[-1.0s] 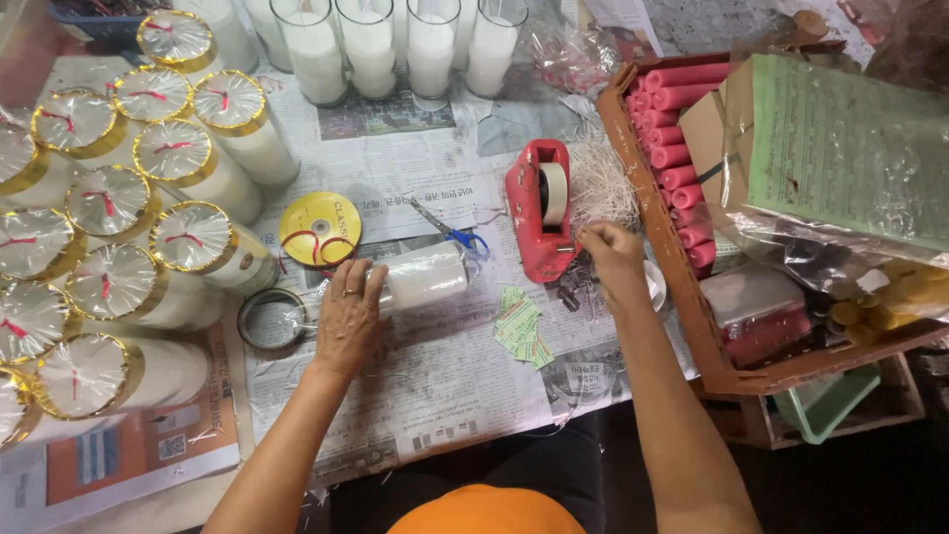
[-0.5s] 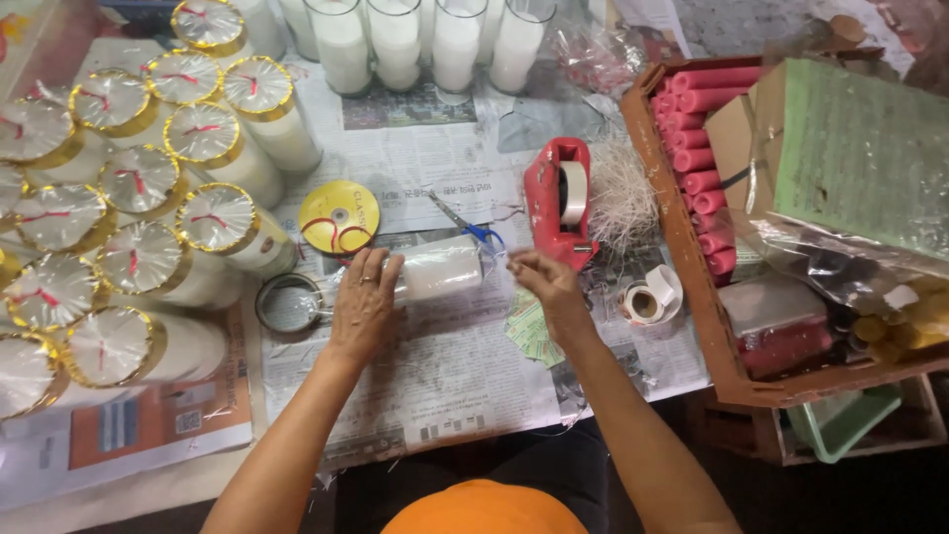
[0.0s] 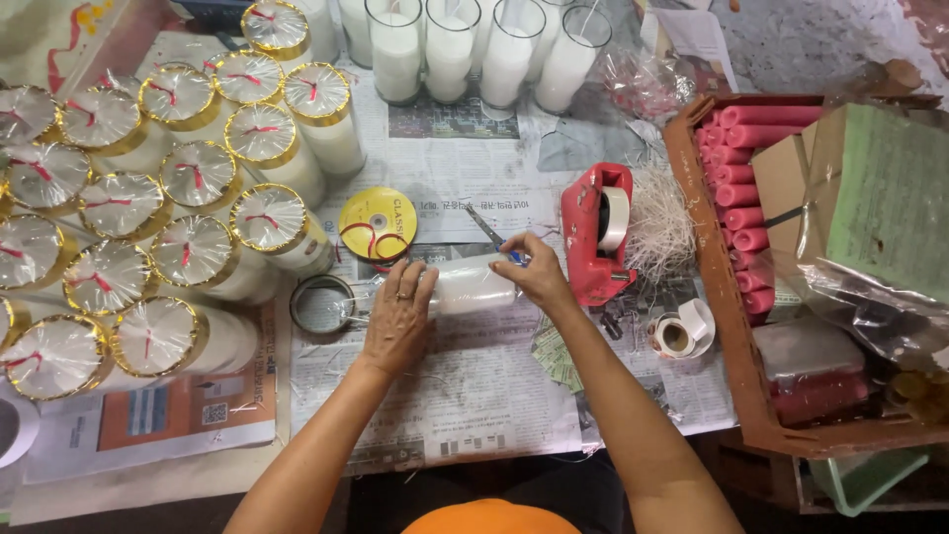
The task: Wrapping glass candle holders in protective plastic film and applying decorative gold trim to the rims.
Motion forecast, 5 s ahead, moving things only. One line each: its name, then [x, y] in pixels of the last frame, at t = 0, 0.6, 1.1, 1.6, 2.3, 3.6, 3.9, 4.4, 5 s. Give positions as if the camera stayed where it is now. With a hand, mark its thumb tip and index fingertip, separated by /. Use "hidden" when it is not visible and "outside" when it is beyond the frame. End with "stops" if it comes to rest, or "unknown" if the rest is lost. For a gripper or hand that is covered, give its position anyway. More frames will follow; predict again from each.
white glass candle wrapped in clear film: [461, 288] [461, 287] [462, 287] [460, 287] [447, 296] [484, 280] [480, 280] [474, 280] [482, 279]
left hand: [430, 322]/[433, 272] [429, 324]/[432, 271] [426, 322]/[431, 270] [428, 322]/[431, 268] [413, 320]/[409, 267] [474, 260]/[473, 223] [489, 251]/[491, 232] [490, 284]/[489, 253] [492, 274]/[485, 261]
right hand: [493, 267]/[502, 247] [643, 254]/[644, 257] [634, 289]/[636, 297] [522, 310]/[521, 304] [420, 269]/[439, 249] [458, 316]/[501, 257] [473, 297]/[489, 274] [489, 263]/[486, 266] [620, 262]/[619, 262]

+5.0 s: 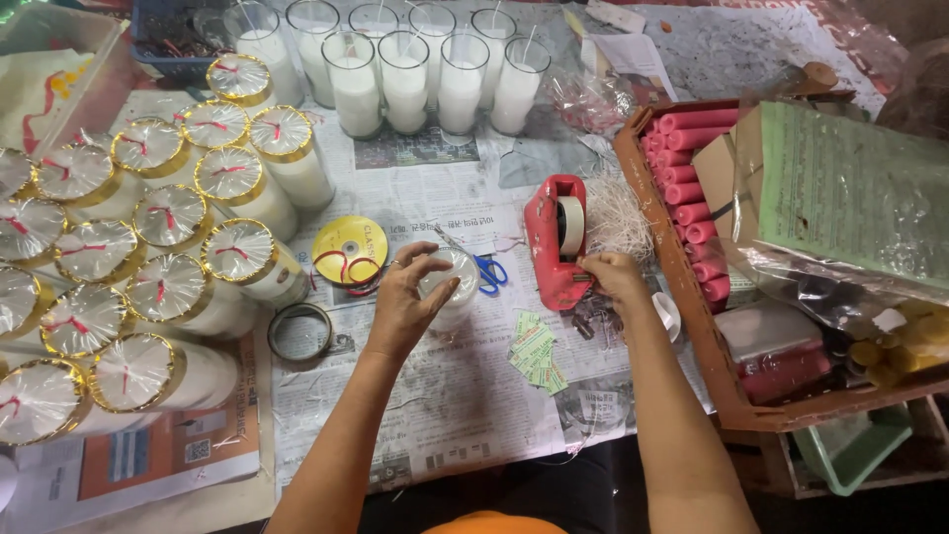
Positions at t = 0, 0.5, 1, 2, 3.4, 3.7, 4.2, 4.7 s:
left hand: [457, 281]/[449, 269] [458, 276]/[452, 269] [453, 271]/[449, 268] [444, 269]/[441, 268] [411, 275]/[416, 254] [417, 329]/[433, 333] [490, 314]/[445, 274] [472, 314]/[422, 243]
right hand: [582, 263]/[582, 263] [551, 308]/[551, 315] [456, 289]/[462, 277] [585, 261]/[589, 267] [429, 277]/[429, 229] [441, 245]/[427, 254] [477, 285]/[494, 239] [537, 237]/[528, 214]

